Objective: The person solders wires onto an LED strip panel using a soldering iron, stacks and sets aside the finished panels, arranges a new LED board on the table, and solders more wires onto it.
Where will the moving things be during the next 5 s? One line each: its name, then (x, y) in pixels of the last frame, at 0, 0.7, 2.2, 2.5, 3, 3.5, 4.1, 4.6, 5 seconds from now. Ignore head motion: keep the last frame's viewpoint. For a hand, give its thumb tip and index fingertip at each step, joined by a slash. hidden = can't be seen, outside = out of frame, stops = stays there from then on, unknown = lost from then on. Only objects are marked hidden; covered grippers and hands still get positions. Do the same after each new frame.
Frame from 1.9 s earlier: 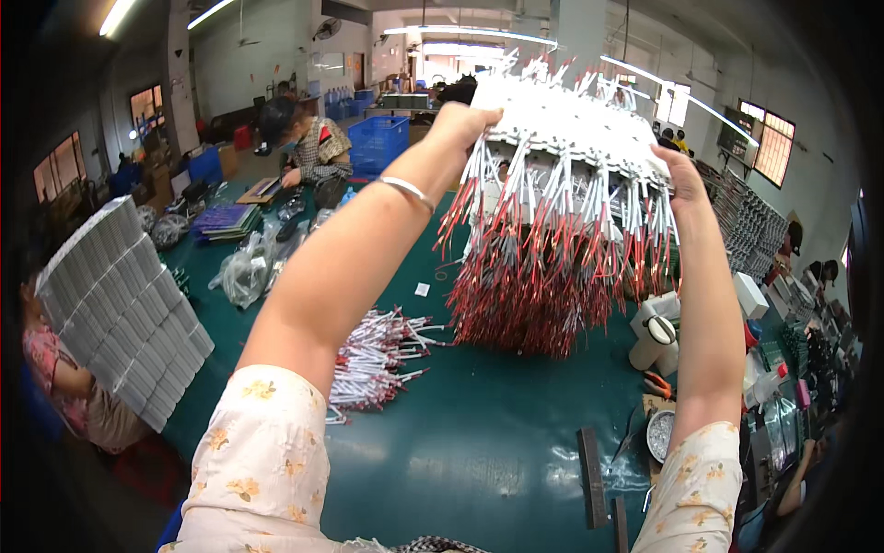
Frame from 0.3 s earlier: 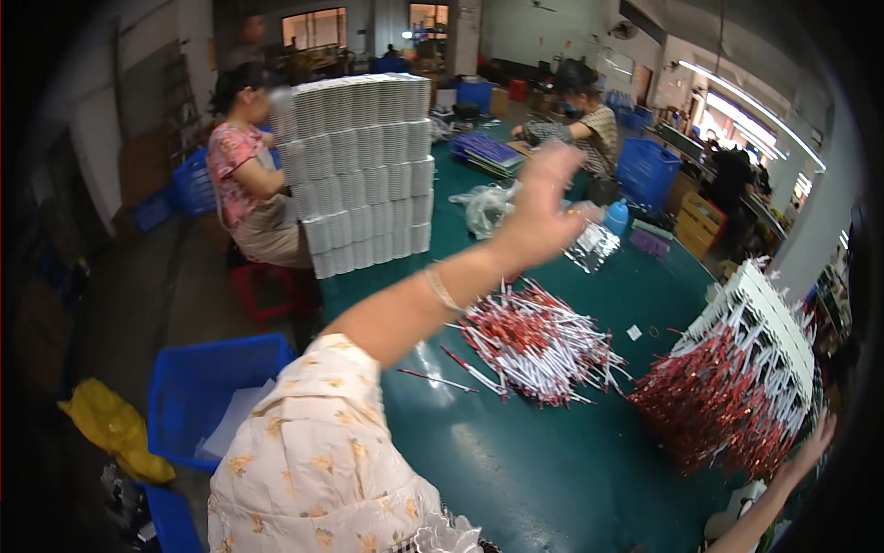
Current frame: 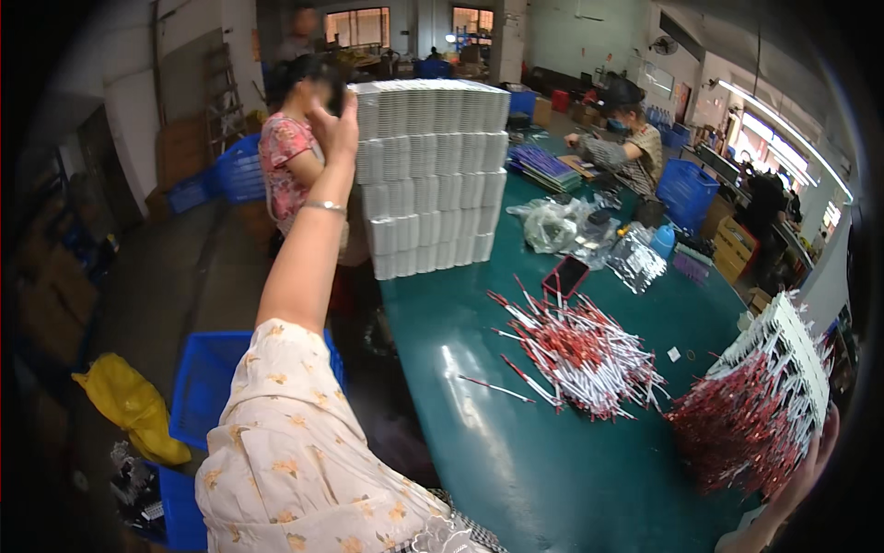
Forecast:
stack of white LED boards: (428, 108) (428, 105) (415, 313) (440, 293) (434, 294) (436, 285) (432, 287) (436, 312) (440, 316)
stack of white LED boards: (428, 124) (431, 124) (408, 332) (437, 313) (429, 309) (432, 296) (428, 302) (437, 331) (443, 334)
small knife with wrapped handle: hidden hidden hidden hidden hidden hidden hidden outside (524, 316)
left hand: (353, 92)/(320, 95) (432, 84)/(388, 100) (329, 296)/(348, 296) (356, 272)/(362, 273) (470, 247)/(487, 240) (485, 251)/(492, 241) (479, 251)/(478, 246) (491, 273)/(490, 269) (499, 290)/(497, 286)

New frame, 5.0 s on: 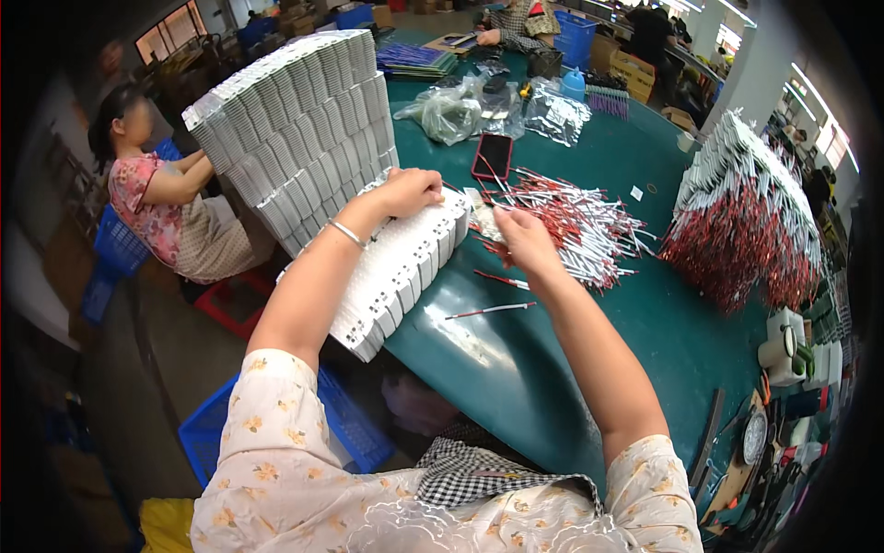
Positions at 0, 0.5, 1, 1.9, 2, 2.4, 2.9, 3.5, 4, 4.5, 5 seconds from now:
stack of white LED boards: (394, 263) (385, 257) (372, 249) (372, 249) (372, 249) (372, 249) (394, 250) (370, 220) (384, 236) stops
stack of white LED boards: (407, 279) (397, 273) (387, 268) (387, 268) (387, 268) (387, 268) (400, 271) (386, 246) (399, 257) stops
small knife with wrapped handle: (483, 217) (460, 219) (483, 222) (370, 343) (364, 335) (437, 351) (688, 442) (727, 466) hidden hidden hidden
strip of clear tape: hidden hidden hidden (325, 325) (329, 321) (258, 271) hidden hidden (268, 266) stops
left hand: (440, 200)/(435, 198) (439, 205)/(437, 202) (391, 149)/(395, 138) (361, 318)/(356, 314) (361, 314)/(354, 310) (215, 262)/(214, 265) (308, 278)/(297, 265) (288, 245)/(298, 246) (386, 313)/(361, 285) (389, 313)/(380, 295) (424, 376)/(425, 371)
right hand: (493, 209)/(490, 228) (467, 221)/(471, 235) (497, 221)/(488, 227) (390, 336)/(399, 344) (383, 327)/(391, 339) (454, 356)/(450, 348) (683, 457)/(687, 449) (734, 468)/(730, 465) (624, 387)/(629, 361) (427, 315)/(423, 293) (425, 294)/(425, 282)

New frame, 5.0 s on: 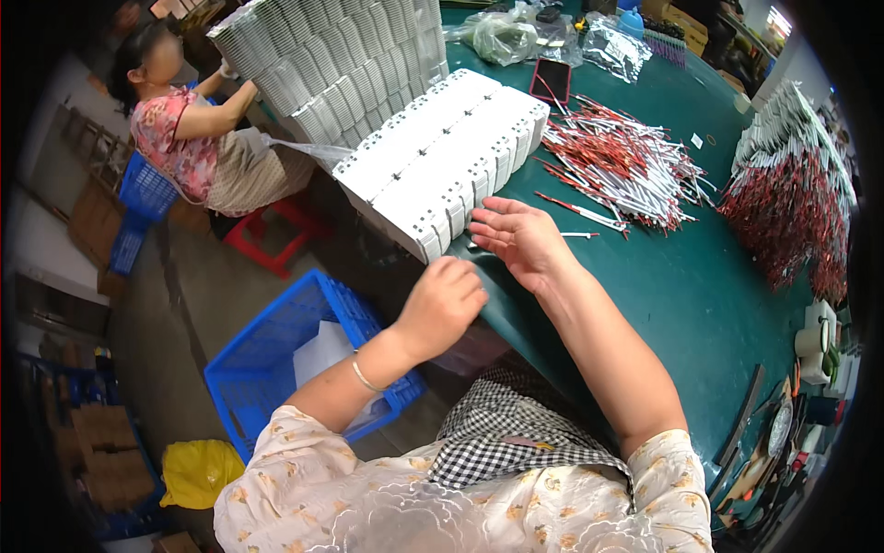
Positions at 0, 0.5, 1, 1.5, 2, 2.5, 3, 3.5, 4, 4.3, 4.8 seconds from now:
stack of white LED boards: (439, 147) (444, 144) (441, 142) (443, 148) (442, 142) (457, 143) (663, 287) (713, 374) (714, 374) (715, 379) (720, 366)
left hand: (477, 305)/(479, 299) (430, 266)/(423, 203) (428, 257)/(417, 202) (428, 258)/(414, 222) (428, 241)/(408, 205) (378, 213)/(349, 180) (564, 312)/(567, 268) (647, 403)/(657, 355) (634, 354)/(640, 337) (655, 367)/(685, 334) (656, 368)/(688, 336)
right hand: (485, 213)/(482, 202) (549, 128)/(538, 116) (521, 231)/(504, 203) (470, 241)/(474, 210) (471, 215)/(470, 193) (456, 181)/(480, 181) (666, 374)/(670, 337) (691, 445)/(696, 416) (673, 393)/(712, 367) (668, 372)/(710, 339) (650, 386)/(694, 341)

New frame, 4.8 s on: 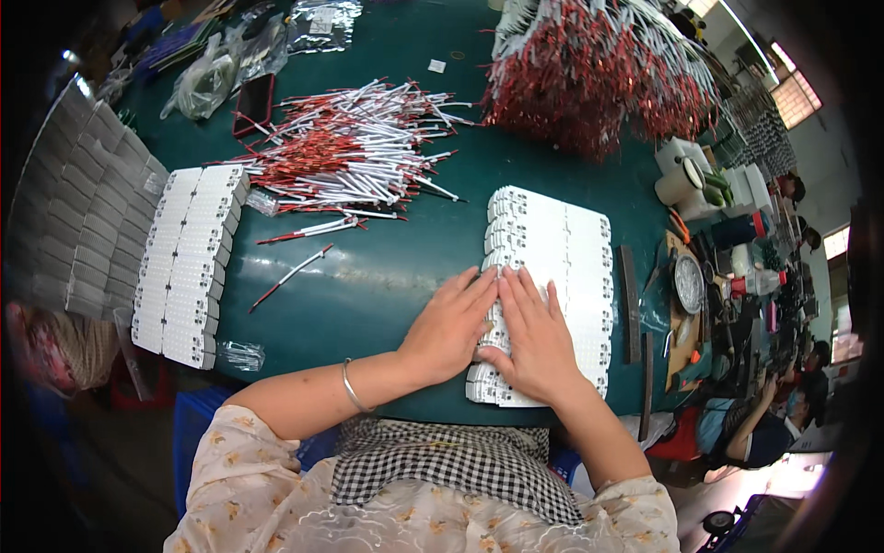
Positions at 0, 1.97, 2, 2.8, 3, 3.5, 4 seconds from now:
left hand: (481, 327)/(496, 279) (481, 319)/(483, 265) (481, 320)/(483, 264) (482, 322)/(487, 273) (481, 322)/(484, 272) (476, 323)/(488, 277) (476, 325)/(480, 279)
right hand: (480, 351)/(507, 280) (471, 364)/(494, 297) stops

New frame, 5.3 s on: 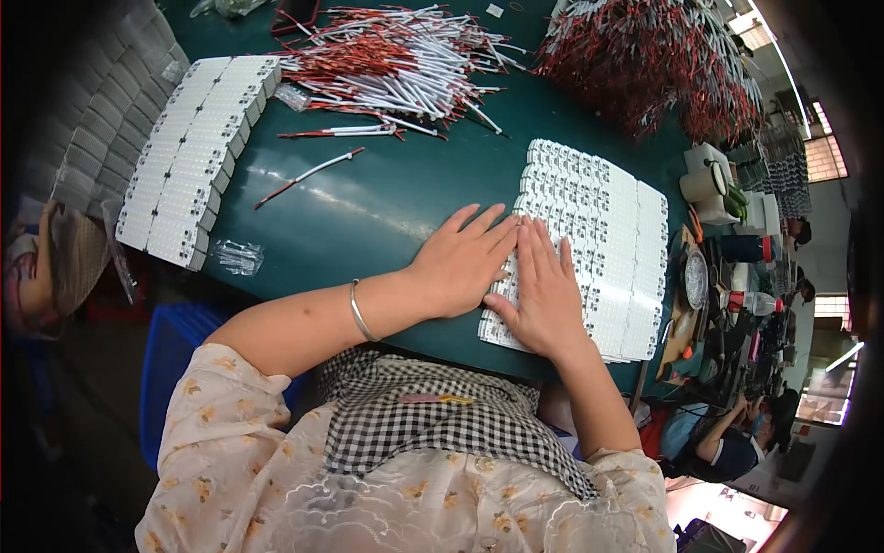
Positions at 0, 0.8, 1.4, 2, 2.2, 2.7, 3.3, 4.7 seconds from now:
stack of white LED boards: (587, 252) (586, 250) (587, 252) (587, 258) (588, 260) (585, 265) (590, 266) (570, 263)
left hand: (498, 274)/(518, 227) (501, 275)/(517, 229) (492, 270)/(513, 227) (488, 264)/(515, 225) (485, 263)/(512, 225) (472, 271)/(529, 225) (489, 280)/(539, 233) (624, 199)/(642, 166)
right hand: (485, 297)/(527, 229) (490, 300)/(527, 233) (490, 296)/(518, 236) (493, 294)/(516, 235) (494, 291)/(518, 234) (484, 292)/(506, 239) (504, 304)/(524, 255) (620, 392)/(638, 384)

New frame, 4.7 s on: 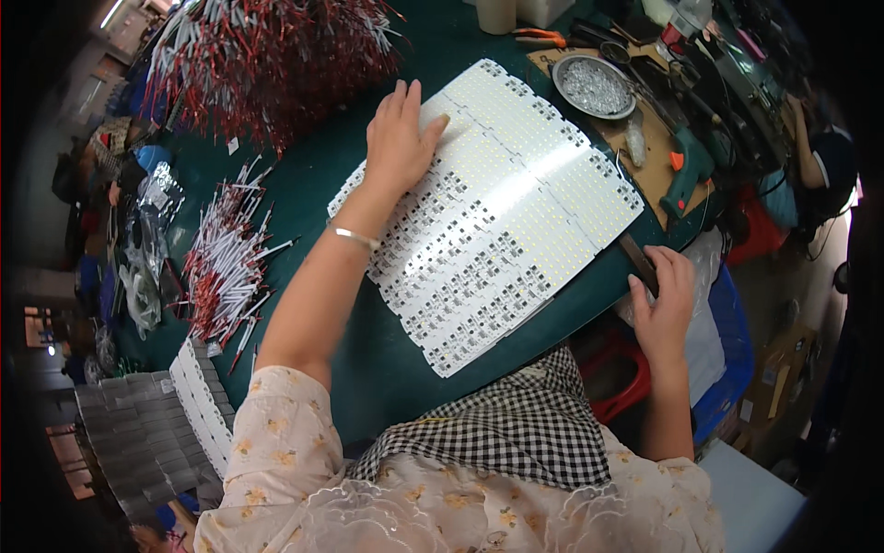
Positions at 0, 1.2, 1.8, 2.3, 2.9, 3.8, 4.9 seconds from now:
stack of white LED boards: (477, 221) (452, 241) (448, 252) (448, 252) (448, 252) (448, 252) (450, 244)
narrow dark metal bar: (639, 263) hidden hidden hidden hidden hidden (668, 226)
left hand: (442, 126)/(418, 84) (506, 301)/(468, 217) (400, 152)/(389, 150) (402, 135)/(390, 138) (411, 130)/(398, 126) (406, 138)/(394, 130) (501, 260)/(513, 205)
right hand: (640, 279)/(651, 254) (639, 215)/(635, 201) (635, 215)/(636, 202) (632, 216)/(638, 206) (625, 216)/(629, 210) (623, 216)/(631, 207) (667, 250)/(682, 252)

